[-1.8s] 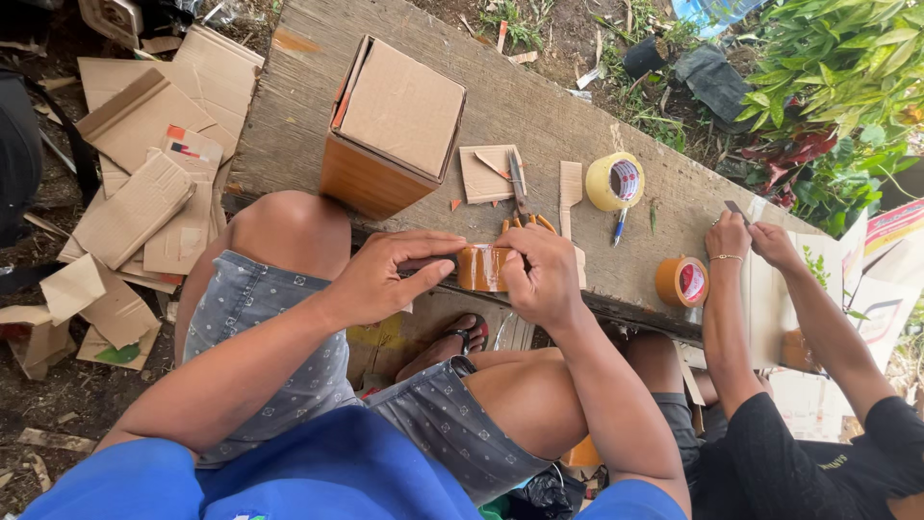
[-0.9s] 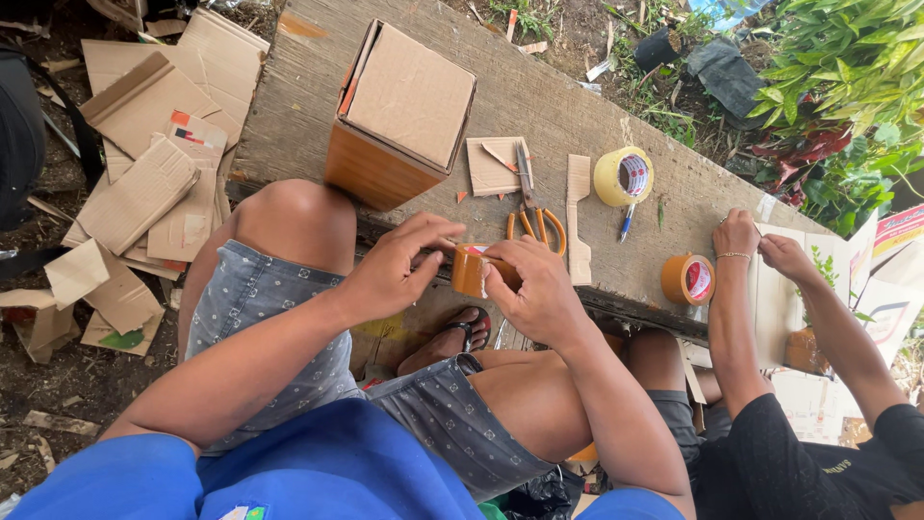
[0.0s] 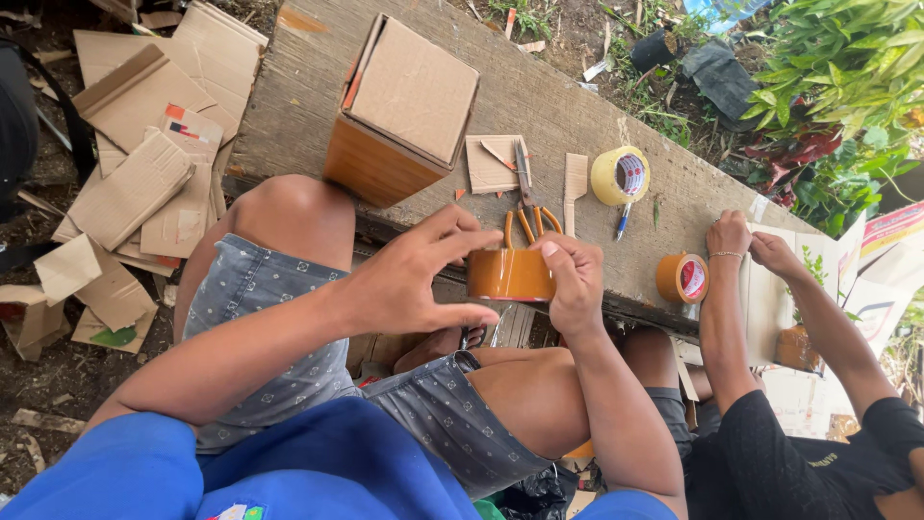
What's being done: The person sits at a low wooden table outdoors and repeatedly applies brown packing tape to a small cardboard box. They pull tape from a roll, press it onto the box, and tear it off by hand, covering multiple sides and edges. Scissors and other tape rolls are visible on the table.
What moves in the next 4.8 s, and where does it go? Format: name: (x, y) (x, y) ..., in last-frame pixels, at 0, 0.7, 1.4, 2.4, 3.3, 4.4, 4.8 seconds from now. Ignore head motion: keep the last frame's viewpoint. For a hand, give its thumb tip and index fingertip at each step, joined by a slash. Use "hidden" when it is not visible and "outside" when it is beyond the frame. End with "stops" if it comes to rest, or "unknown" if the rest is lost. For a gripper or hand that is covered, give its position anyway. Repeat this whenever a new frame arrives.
large brown packing tape roll: (510, 273) (615, 204) (633, 212) (624, 209) (644, 218) (642, 211) (641, 206)
left hand: (484, 318)/(492, 238) (540, 207)/(566, 186) (555, 209)/(568, 196) (576, 242)/(591, 231) (576, 220)/(593, 196) (587, 228)/(604, 213) (594, 203)/(600, 197)
right hand: (551, 242)/(534, 258) (553, 236)/(576, 224) (577, 249)/(593, 223) (563, 231)/(591, 222) (561, 232)/(591, 224) (574, 233)/(603, 222) (570, 231)/(608, 215)

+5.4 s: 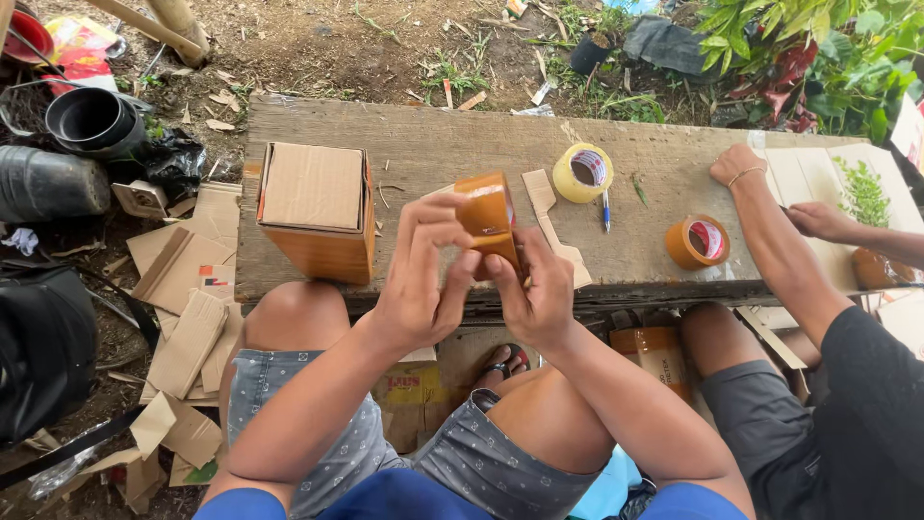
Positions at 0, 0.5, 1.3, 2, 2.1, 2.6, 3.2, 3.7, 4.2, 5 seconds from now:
large brown packing tape roll: (487, 221) (497, 256) (275, 160) (211, 111) (235, 101) (269, 111) (265, 113) (263, 106) (397, 167) (381, 144)
small taped cardboard box: (318, 208) (318, 208) (318, 208) (318, 208) (318, 208) (318, 208) (250, 233) (277, 229) (284, 218) (308, 224)
left hand: (476, 250)/(467, 236) (431, 161)/(369, 104) (231, 192)/(209, 171) (267, 200)/(256, 181) (271, 204)/(257, 185) (280, 202)/(262, 182) (339, 253)/(190, 180) (372, 236)/(218, 216) (372, 245)/(204, 212) (337, 255)/(285, 94)
right hand: (493, 259)/(498, 238) (460, 288)/(477, 246) (243, 193)/(279, 151) (178, 136)/(231, 93) (205, 115)/(245, 68) (243, 122)/(277, 85) (234, 135)/(276, 91) (214, 131)/(265, 75) (397, 180)/(406, 146) (395, 169)/(399, 129)

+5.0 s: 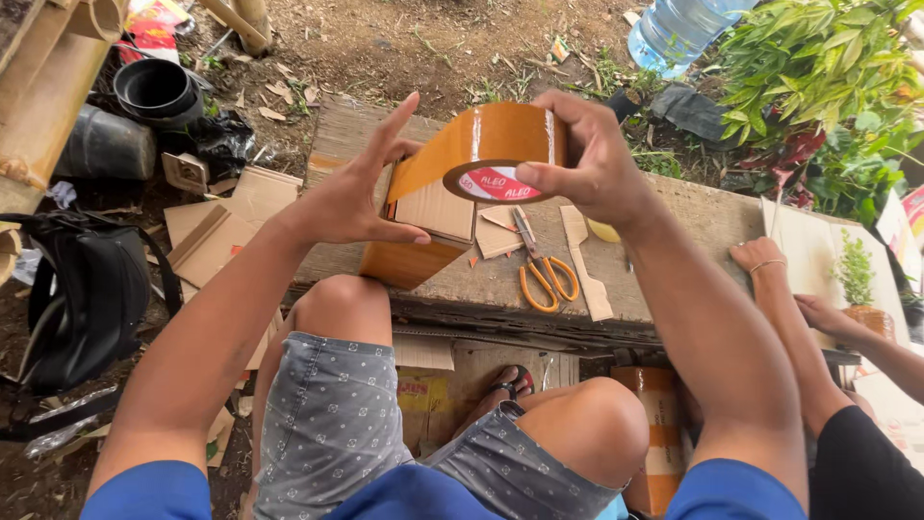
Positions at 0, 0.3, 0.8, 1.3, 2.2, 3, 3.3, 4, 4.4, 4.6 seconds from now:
large brown packing tape roll: (504, 153) (480, 120) (467, 121) (514, 146) (511, 189) (508, 202) (494, 229) (480, 236) (440, 235) (426, 235)
small taped cardboard box: (419, 217) (422, 214) (409, 211) (411, 211) (408, 213) (405, 206) (413, 209) (423, 215) (373, 208) (357, 186)
left hand: (427, 249)/(411, 98) (427, 234)/(406, 95) (413, 233)/(381, 92) (409, 227)/(377, 98) (404, 240)/(388, 117) (400, 233)/(376, 121) (406, 237)/(388, 133) (445, 258)/(447, 144) (416, 244)/(415, 149) (408, 225)/(416, 139)
right hand: (518, 176)/(518, 142) (465, 145)/(482, 110) (418, 94)/(466, 110) (475, 106)/(522, 134) (531, 158)/(541, 178) (528, 173)/(537, 189) (525, 211)/(522, 225) (511, 217)/(504, 229) (474, 212)/(468, 225) (465, 206)/(456, 222)

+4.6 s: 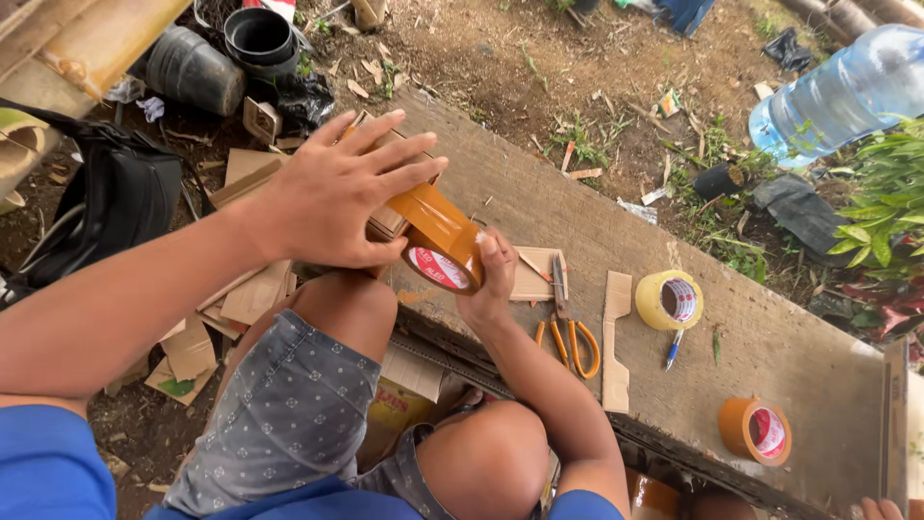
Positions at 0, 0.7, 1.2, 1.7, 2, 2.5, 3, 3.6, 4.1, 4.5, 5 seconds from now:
large brown packing tape roll: (443, 256) (417, 251) (507, 243) (494, 244) (490, 245) (479, 249) (471, 255) (479, 253) (469, 251) (483, 275) (421, 257)
small taped cardboard box: (378, 185) (361, 160) (468, 154) (467, 156) (462, 158) (464, 163) (457, 160) (456, 157) (452, 156) (473, 174) (453, 163)
left hand: (407, 244)/(447, 158) (396, 213)/(384, 150) (498, 201)/(488, 136) (475, 203)/(515, 164) (485, 207)/(509, 168) (464, 206)/(510, 175) (449, 209)/(510, 176) (446, 189)/(508, 166) (428, 220)/(478, 192) (460, 195)/(477, 133) (441, 110)/(461, 114)
right hand: (493, 242)/(482, 254) (453, 233)/(447, 250) (545, 248)/(537, 260) (530, 244)/(525, 261) (523, 240)/(519, 256) (515, 237)/(506, 260) (503, 237)/(491, 255) (501, 241)/(491, 253) (494, 240)/(477, 240) (488, 242)/(503, 152) (443, 210)/(473, 133)

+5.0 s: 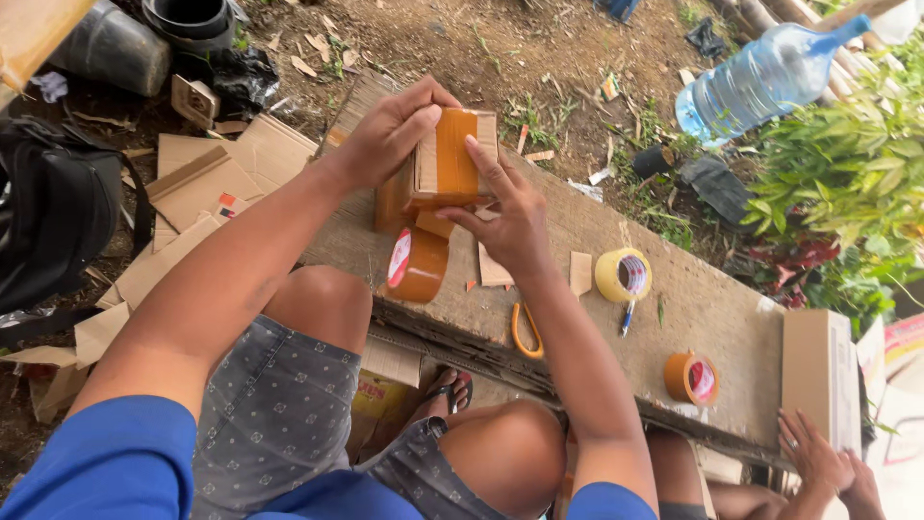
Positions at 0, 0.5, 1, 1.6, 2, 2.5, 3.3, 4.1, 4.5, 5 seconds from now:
large brown packing tape roll: (417, 264) (409, 257) (396, 266) (382, 270) (387, 258) (400, 246) (395, 260) (402, 269) stops
small taped cardboard box: (440, 165) (427, 152) (425, 165) (412, 162) (418, 154) stops
orange-handled scissors: (525, 315) (525, 315) (525, 315) (525, 315) (525, 315) (547, 278) (564, 292) stops
small pointed wooden stick: (497, 258) (497, 258) (497, 258) (497, 258) (497, 258) (497, 258) (481, 244) (531, 252) (478, 211) (497, 224)
left hand: (431, 112)/(449, 116) (415, 96)/(439, 102) (424, 109)/(460, 115) (390, 309)/(392, 230) (394, 291)/(390, 222) (406, 273)/(408, 198) (400, 280)/(404, 196) (415, 297)/(424, 220) (422, 296)/(425, 225) (417, 300)/(425, 232)
right hand: (438, 216)/(469, 139) (409, 196)/(461, 127) (423, 213)/(464, 144) (408, 199)/(453, 98) (545, 240)/(549, 231) (552, 312)/(564, 299) (485, 268)/(479, 234) (508, 254)/(517, 254) (481, 234)/(470, 223) (503, 254)/(502, 246)

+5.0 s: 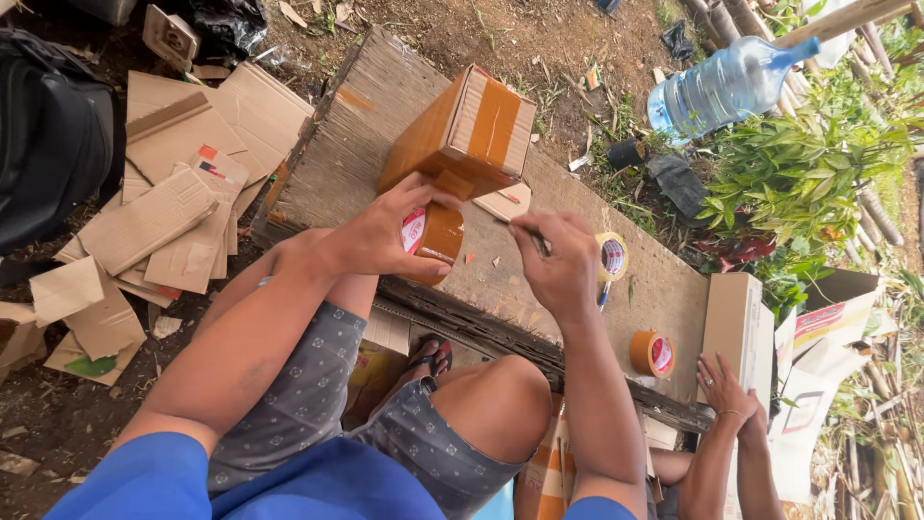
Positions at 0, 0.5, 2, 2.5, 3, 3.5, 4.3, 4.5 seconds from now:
large brown packing tape roll: (432, 238) (426, 240) (401, 333) (404, 369) (383, 373) (357, 373) (455, 343) (495, 302)
small taped cardboard box: (462, 136) (463, 140) (454, 148) (435, 154) (438, 172) (446, 194) (459, 179) (459, 179)
left hand: (443, 271)/(455, 205) (447, 273)/(460, 204) (426, 362)/(446, 307) (412, 406)/(453, 349) (388, 422)/(440, 367) (368, 423)/(426, 356) (476, 420)/(500, 286) (502, 381)/(544, 300)
right hand: (518, 233)/(518, 226) (468, 197)/(500, 154) (462, 198)/(501, 127) (432, 168)/(490, 51) (463, 216)/(468, 99) (481, 237)/(462, 113) (528, 339)/(527, 248) (514, 342)/(538, 273)

